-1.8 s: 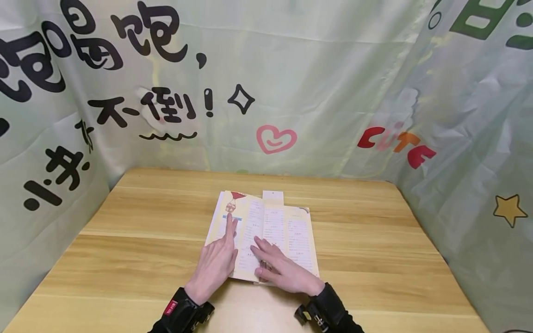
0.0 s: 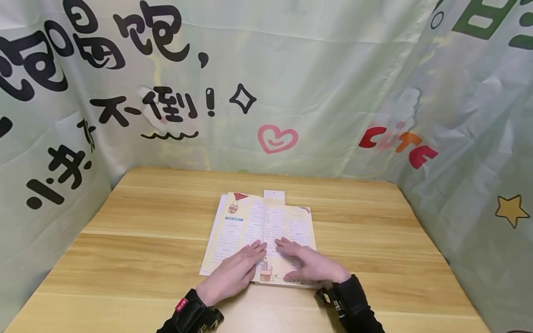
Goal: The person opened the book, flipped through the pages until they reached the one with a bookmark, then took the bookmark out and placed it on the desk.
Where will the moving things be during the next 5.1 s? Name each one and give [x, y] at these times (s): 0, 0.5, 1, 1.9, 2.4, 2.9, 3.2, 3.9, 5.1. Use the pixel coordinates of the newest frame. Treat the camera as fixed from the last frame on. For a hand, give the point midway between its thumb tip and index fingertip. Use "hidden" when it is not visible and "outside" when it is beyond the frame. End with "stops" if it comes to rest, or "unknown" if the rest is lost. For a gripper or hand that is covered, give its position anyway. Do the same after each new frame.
left hand: [266, 260] [272, 267] [274, 272] [276, 273] [276, 274] [277, 274] [277, 273] [276, 273] [274, 254]
right hand: [283, 265] [287, 273] [285, 272] [293, 275] [302, 275] [308, 266] [312, 262] [308, 246] [296, 220]

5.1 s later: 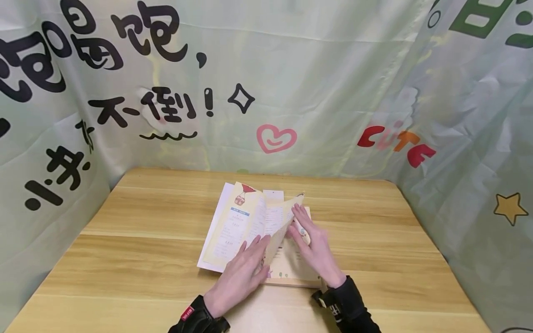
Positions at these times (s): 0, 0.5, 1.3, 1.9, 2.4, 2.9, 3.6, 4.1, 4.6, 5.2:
left hand: [273, 254] [267, 237] [248, 230] [246, 236] [252, 243] [257, 247] [267, 255] [271, 262] [275, 270] unknown
right hand: [295, 220] [291, 210] [266, 213] [259, 228] [259, 235] [259, 238] [270, 238] [282, 243] [291, 262] [296, 273]

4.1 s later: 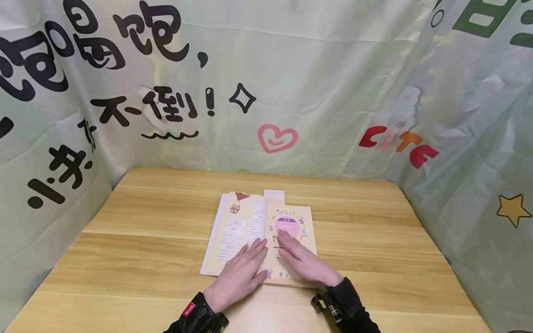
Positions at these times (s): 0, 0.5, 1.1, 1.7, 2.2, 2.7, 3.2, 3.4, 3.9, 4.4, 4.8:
right hand: [283, 243] [292, 262] [297, 273] [300, 276] [307, 275] [313, 270] [316, 260] [315, 255] [314, 247] [312, 236] [304, 225]

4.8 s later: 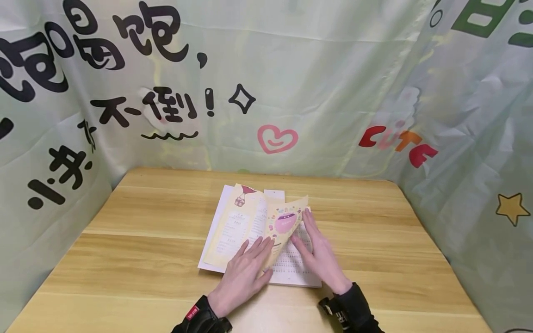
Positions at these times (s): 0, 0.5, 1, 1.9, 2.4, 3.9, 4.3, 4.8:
left hand: [276, 257] [270, 241] [255, 231] [245, 229] [248, 237] unknown
right hand: [303, 226] [281, 221] [267, 229] [260, 250] [260, 251] [292, 219] stops

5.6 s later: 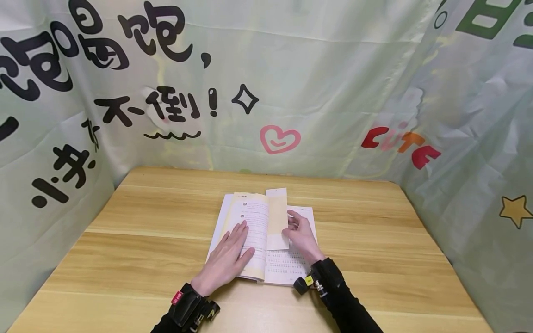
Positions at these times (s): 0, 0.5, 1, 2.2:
cream and white paper bookmark: [277, 218] [277, 218] [279, 218] [305, 218]
right hand: [290, 222] [291, 222] [293, 222] [319, 224]

